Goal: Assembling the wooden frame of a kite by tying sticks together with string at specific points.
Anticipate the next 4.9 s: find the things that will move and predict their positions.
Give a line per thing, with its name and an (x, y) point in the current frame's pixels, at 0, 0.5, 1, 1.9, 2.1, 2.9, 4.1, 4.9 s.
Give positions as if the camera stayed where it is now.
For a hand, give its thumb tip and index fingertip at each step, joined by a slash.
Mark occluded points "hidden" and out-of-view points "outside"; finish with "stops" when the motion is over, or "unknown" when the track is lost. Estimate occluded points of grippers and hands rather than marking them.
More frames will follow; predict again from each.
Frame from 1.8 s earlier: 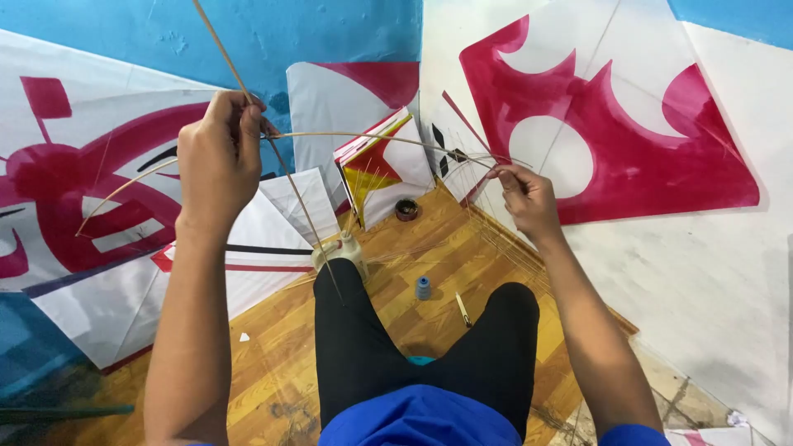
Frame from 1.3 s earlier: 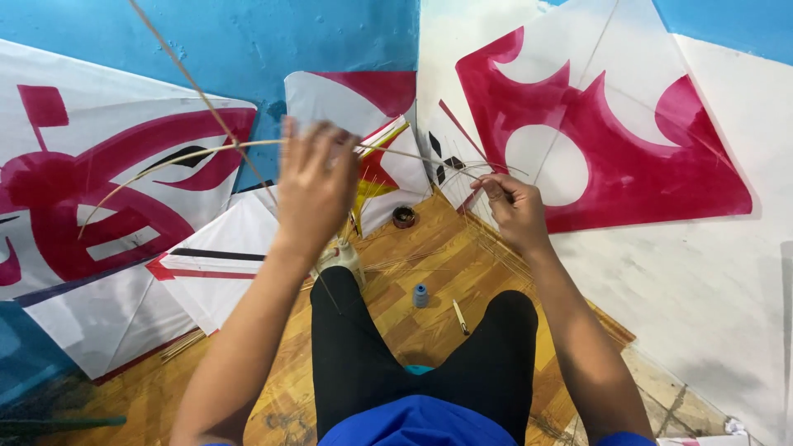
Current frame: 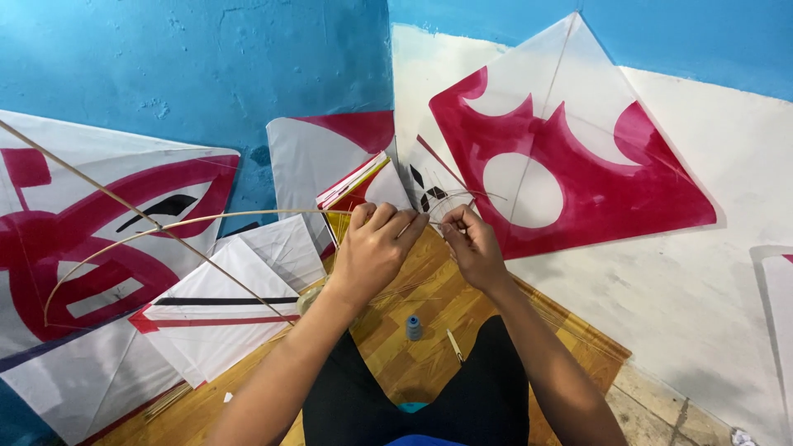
bamboo kite frame with string: (162, 228) (159, 232) (150, 238) (105, 251) (119, 261) (64, 276) (54, 289) (46, 287)
left hand: (416, 225)/(421, 220) (413, 229)/(421, 224) (414, 235)/(418, 231) (405, 254)/(410, 251) (398, 256)/(407, 249) (388, 271)/(408, 268) (394, 279)/(407, 275) (393, 284)/(411, 281)
right hand: (445, 227)/(441, 229) (442, 231)/(439, 236) (445, 236)/(443, 240) (439, 240)/(439, 248) (425, 263)/(426, 268) (439, 265)/(437, 274) (442, 273)/(440, 284) (444, 290)/(444, 305)

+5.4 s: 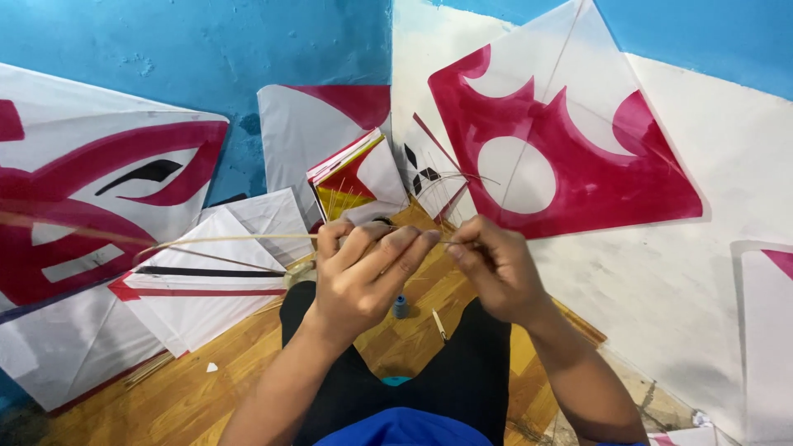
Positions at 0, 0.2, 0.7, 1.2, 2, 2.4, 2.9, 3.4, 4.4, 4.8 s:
bamboo kite frame with string: (143, 245) (125, 271) (81, 275) (167, 320) (198, 333) (203, 334) (198, 341) (204, 346) (209, 342) (212, 337)
left hand: (419, 247)/(431, 237) (410, 253)/(413, 250) (378, 305)/(378, 312) (388, 292)/(388, 298) (382, 292)/(382, 295) (385, 293)/(380, 297) (379, 293)/(380, 294) (374, 293)/(376, 291) (376, 298)/(378, 299) (377, 299)/(378, 300)
right hand: (452, 247)/(447, 259) (437, 264)/(439, 275) (411, 293)/(410, 307) (414, 302)/(412, 299) (390, 313)/(390, 312) (399, 300)/(396, 301) (397, 304)/(416, 287) (396, 298)/(410, 280) (395, 303)/(398, 297) (390, 303)/(394, 298)

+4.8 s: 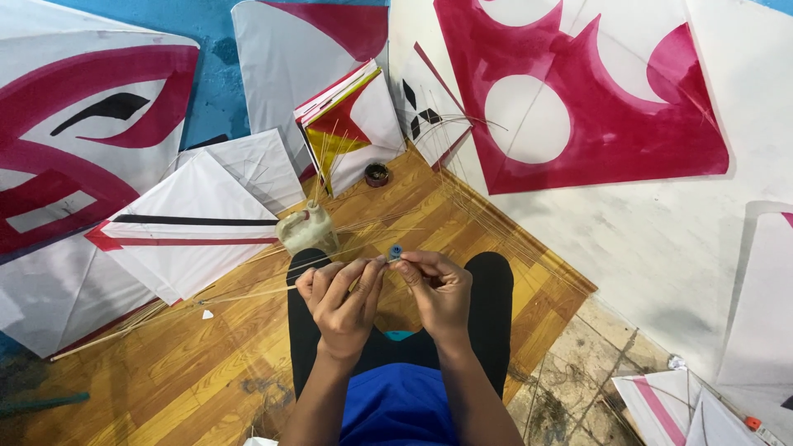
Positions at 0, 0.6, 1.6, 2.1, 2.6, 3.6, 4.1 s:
bamboo kite frame with string: (198, 302) (201, 299) (207, 300) (207, 303) (183, 308) (104, 231) (129, 280)
left hand: (382, 259)/(384, 261) (382, 259)/(384, 263) (380, 261)/(381, 261) (374, 261)/(376, 259) (372, 257)/(374, 260) (396, 237)/(398, 239) (390, 225)/(390, 229)
right hand: (395, 262)/(399, 257) (394, 265)/(399, 257) (395, 264)/(396, 254) (396, 267)/(391, 261) (392, 279)/(386, 280) (425, 226)/(416, 223) (411, 253)/(410, 250)

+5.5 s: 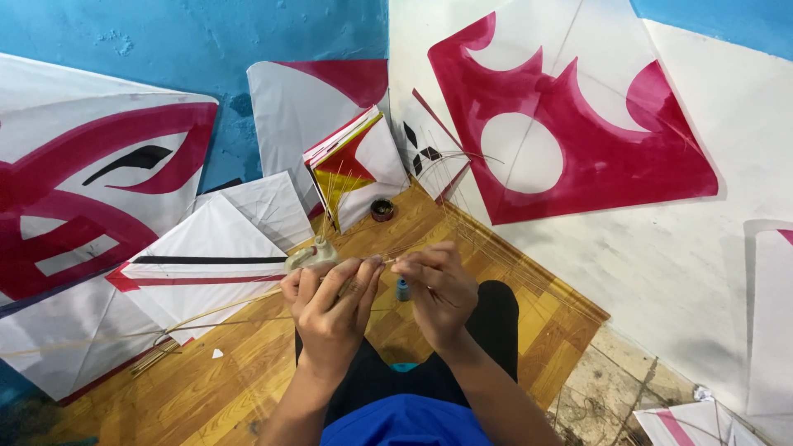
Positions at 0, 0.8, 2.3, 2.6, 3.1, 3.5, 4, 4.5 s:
bamboo kite frame with string: (166, 331) (176, 340) (185, 338) (184, 338) (184, 338) (180, 340) (166, 339) (161, 334)
left hand: (378, 265)/(377, 262) (370, 264)/(370, 261) (369, 269)/(367, 268) (369, 269)/(367, 268) (368, 270)/(366, 267) (366, 268)/(364, 269) (353, 252)/(354, 258) (349, 246)/(349, 249)
right hand: (397, 272)/(397, 265) (400, 266)/(417, 258) (383, 276)/(386, 267) (384, 277)/(385, 268) (381, 280)/(383, 271) (380, 283)/(380, 274) (371, 297)/(367, 288) (377, 262)/(372, 253)

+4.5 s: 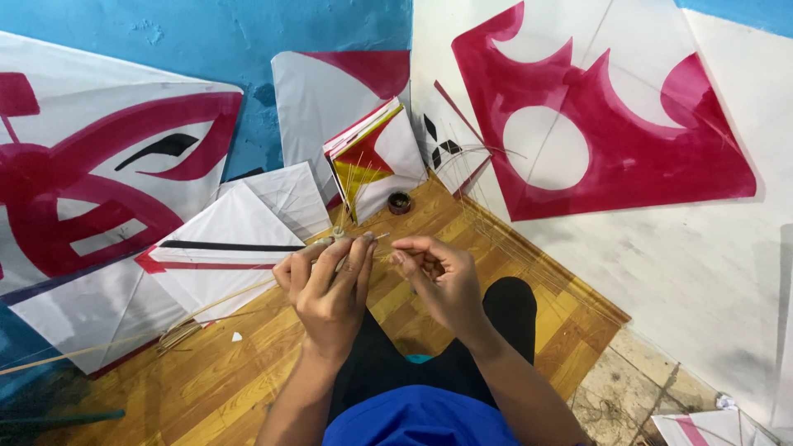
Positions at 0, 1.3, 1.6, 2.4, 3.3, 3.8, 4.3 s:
bamboo kite frame with string: (188, 317) (202, 322) (216, 323) (201, 334) (205, 331) (196, 333) (194, 328)
left hand: (370, 238)/(370, 241) (374, 246)/(375, 249) (381, 258)/(378, 256) (380, 258)/(376, 259) (378, 257)/(378, 263) (381, 258)/(379, 264) (383, 264)/(377, 262)
right hand: (397, 255)/(392, 246) (388, 275)/(387, 273) (397, 265)/(401, 258) (406, 262)/(416, 241) (402, 264)/(404, 247) (402, 267)/(403, 248) (399, 272)/(405, 246)

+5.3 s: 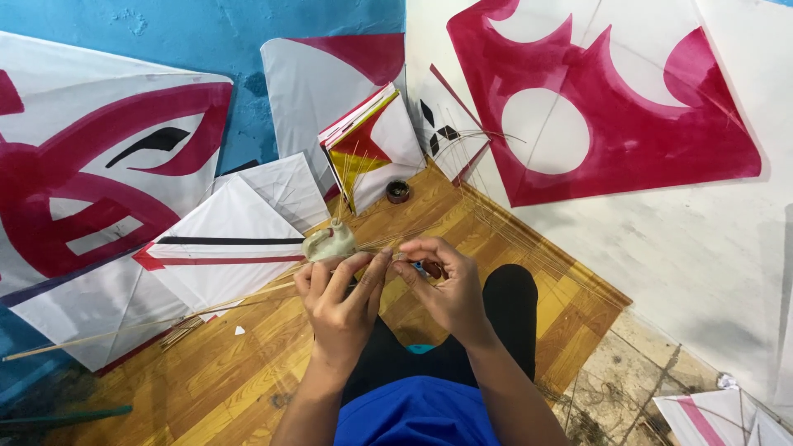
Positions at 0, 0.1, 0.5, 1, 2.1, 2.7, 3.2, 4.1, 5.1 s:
bamboo kite frame with string: (186, 315) (186, 314) (185, 311) (186, 308) (194, 309) (157, 313) (158, 305) (246, 325) (259, 323)
left hand: (383, 257)/(389, 252) (383, 258)/(389, 254) (384, 259)/(390, 255) (393, 262)/(390, 256) (376, 252)/(375, 255) (369, 249)/(366, 250) (381, 250)/(377, 246) (373, 273)/(383, 265) (371, 252)/(383, 243)
right hand: (391, 265)/(397, 249) (393, 262)/(398, 250) (400, 259)/(400, 251) (393, 263)/(388, 252) (388, 287)/(388, 274) (400, 288)/(395, 289) (386, 277)/(392, 250) (409, 242)/(407, 238) (415, 251)/(394, 228)

